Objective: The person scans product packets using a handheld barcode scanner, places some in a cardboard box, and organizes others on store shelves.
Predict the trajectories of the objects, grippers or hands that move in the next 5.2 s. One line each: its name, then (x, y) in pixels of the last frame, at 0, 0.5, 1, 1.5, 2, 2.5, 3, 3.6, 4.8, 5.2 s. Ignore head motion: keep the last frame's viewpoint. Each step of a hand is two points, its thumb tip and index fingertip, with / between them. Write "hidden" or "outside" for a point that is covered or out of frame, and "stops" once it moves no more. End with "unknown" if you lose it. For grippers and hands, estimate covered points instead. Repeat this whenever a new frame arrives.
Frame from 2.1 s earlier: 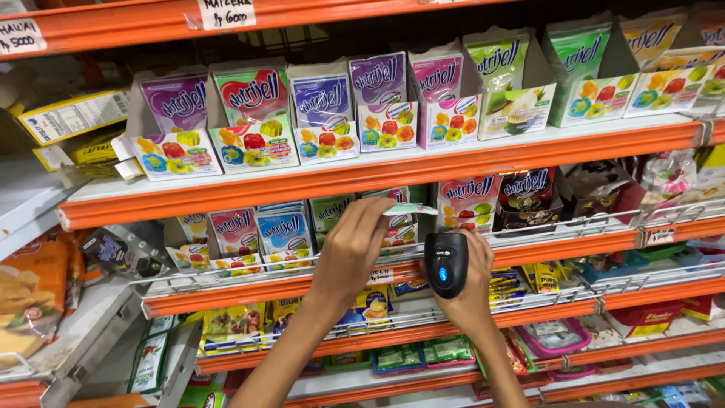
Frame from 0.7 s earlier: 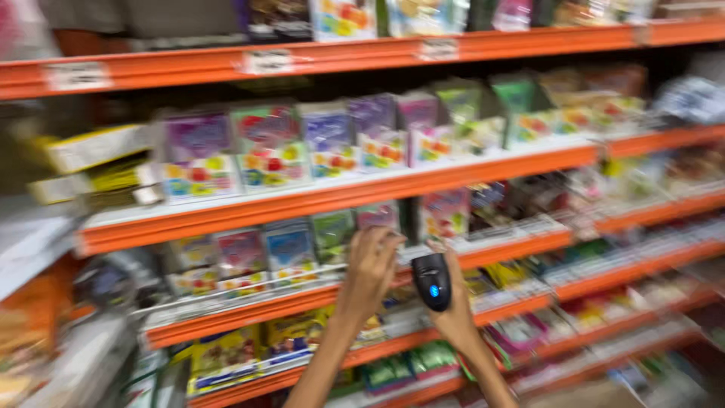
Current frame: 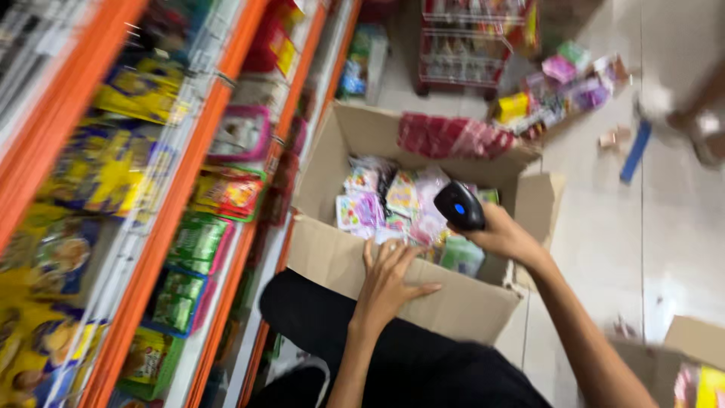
black handheld barcode scanner: (460, 206) (386, 225) (385, 206) (433, 187) (441, 203) (407, 271) (403, 355) outside (330, 400) (317, 345)
pink and green Nutrijell packet: hidden hidden hidden (426, 228) (417, 236) (369, 312) outside outside outside (297, 402)
left hand: (433, 279)/(417, 249) (434, 274)/(407, 253) (437, 269)/(411, 257) (434, 285)/(412, 268) (414, 294)/(396, 275) (334, 342)/(342, 343) outside outside outside outside
right hand: (461, 231)/(455, 224) (397, 233)/(395, 224) (396, 224)/(392, 208) (433, 216)/(425, 193) (433, 234)/(433, 219) (388, 310)/(393, 292) (394, 392)/(395, 384) outside outside (309, 400)/(311, 379)

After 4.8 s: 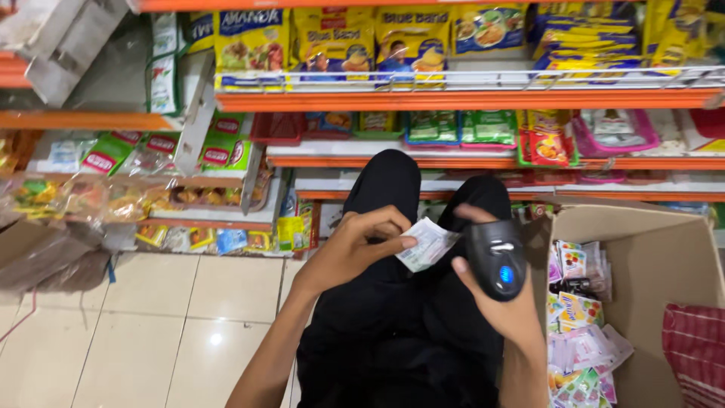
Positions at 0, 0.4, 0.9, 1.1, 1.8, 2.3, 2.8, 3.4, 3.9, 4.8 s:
black handheld barcode scanner: (495, 258) (519, 234) (623, 125) (704, 21) outside outside outside outside (601, 227) (594, 325)
pink and green Nutrijell packet: (426, 244) (437, 232) (490, 132) (537, 19) outside outside outside outside outside hidden
left hand: (410, 240)/(405, 235) (431, 198)/(424, 186) (469, 178)/(504, 126) outside outside outside outside outside (576, 183)/(588, 161) (552, 312)/(552, 302)
right hand: (455, 263)/(472, 231) (464, 241)/(481, 238) (532, 139)/(566, 144) (635, 22)/(639, 8) outside outside outside (539, 2)/outside (575, 218)/(588, 201) (581, 345)/(604, 342)

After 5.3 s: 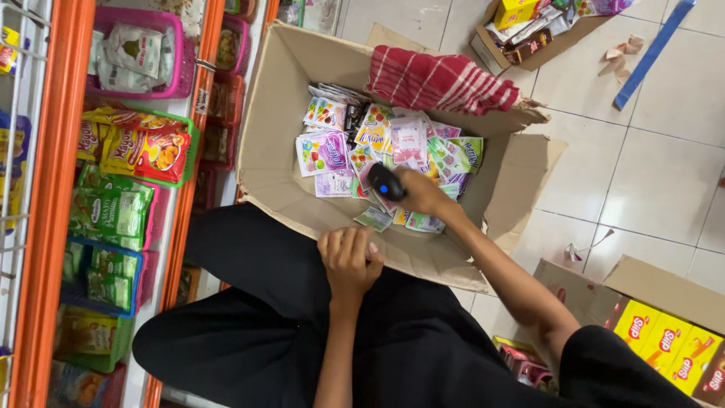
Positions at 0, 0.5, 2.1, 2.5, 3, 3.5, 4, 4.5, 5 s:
black handheld barcode scanner: (386, 182) (368, 209) (341, 232) outside outside (322, 366) (298, 358) (301, 337) (313, 328)
green Nutrijell packet: (374, 219) hidden (315, 329) outside outside outside outside outside outside
left hand: (374, 244)/(367, 231) (374, 236)/(369, 225) (337, 363)/(319, 347) outside outside outside outside outside outside
right hand: (397, 196)/(394, 179) (378, 228)/(372, 218) (335, 273)/(335, 252) outside/(320, 407) outside (304, 392)/(318, 371) (287, 381)/(277, 364) (304, 380)/(288, 357) (299, 379)/(294, 356)

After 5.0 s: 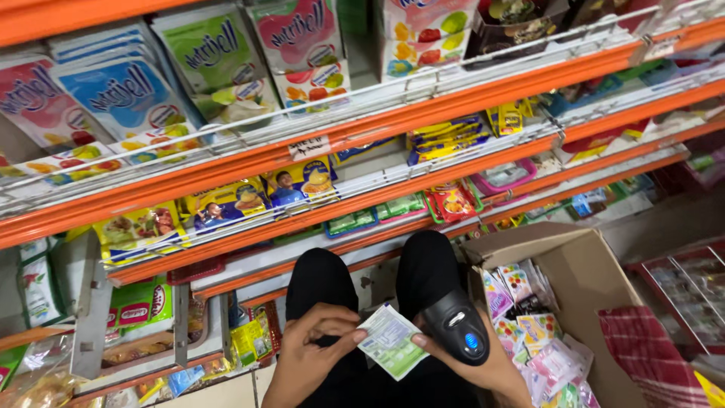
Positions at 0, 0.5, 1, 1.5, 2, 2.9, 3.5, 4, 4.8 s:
black handheld barcode scanner: (458, 329) (440, 324) (444, 313) (427, 337) (440, 288) (404, 148) (341, 134) (345, 152) (444, 238)
green Nutrijell packet: (392, 341) (368, 328) (345, 328) (373, 347) (383, 320) (282, 105) (170, 16) (206, 40) (239, 27)
left hand: (363, 332)/(355, 316) (338, 299)/(338, 312) (330, 323)/(326, 323) (346, 332)/(333, 305) (359, 383)/(377, 355) (293, 146)/(285, 116) (173, 34)/outside (156, 66)/outside (414, 262)/(413, 244)
right hand: (416, 342)/(424, 328) (392, 345)/(405, 335) (406, 325)/(423, 322) (389, 354)/(405, 352) (403, 320)/(426, 315) (366, 196)/(346, 133) (366, 156)/(335, 77) (361, 174)/(333, 120) (439, 259)/(436, 234)

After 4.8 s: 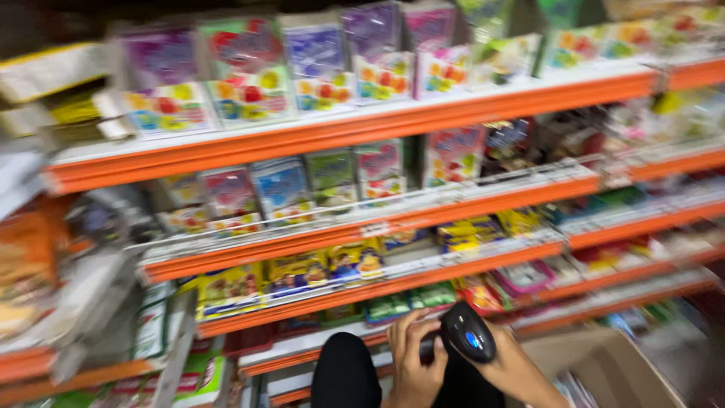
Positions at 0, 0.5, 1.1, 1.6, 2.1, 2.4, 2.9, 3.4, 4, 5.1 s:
black handheld barcode scanner: (468, 332) outside outside outside outside outside outside outside outside outside
left hand: (442, 346)/(440, 328) outside outside outside outside/(498, 386) outside/(406, 386) outside outside outside/(343, 402) outside
right hand: (464, 352)/(460, 328) outside outside outside outside outside outside outside outside outside

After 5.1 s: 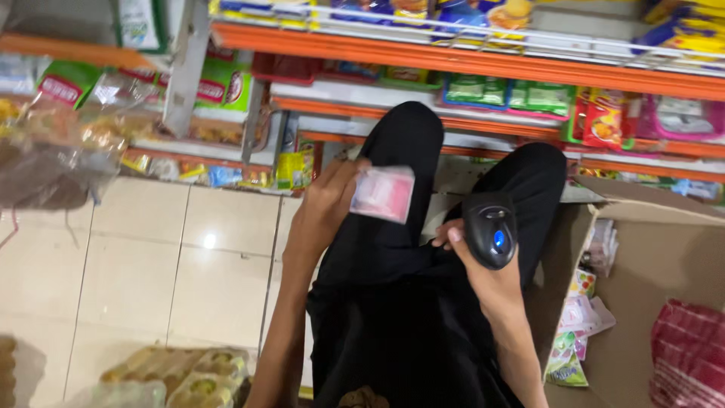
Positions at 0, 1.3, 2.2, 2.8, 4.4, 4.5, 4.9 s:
black handheld barcode scanner: (489, 230) (621, 184) outside outside hidden (600, 218) (661, 364)
pink Nutrijell packet: (382, 194) (492, 158) outside outside outside hidden hidden
left hand: (360, 185)/(356, 165) (505, 123)/(501, 53) outside outside (526, 128)/(523, 125) (581, 176)/(580, 168) (637, 349)/(631, 336)
right hand: (452, 230)/(449, 230) (522, 194)/(562, 187) outside outside unknown

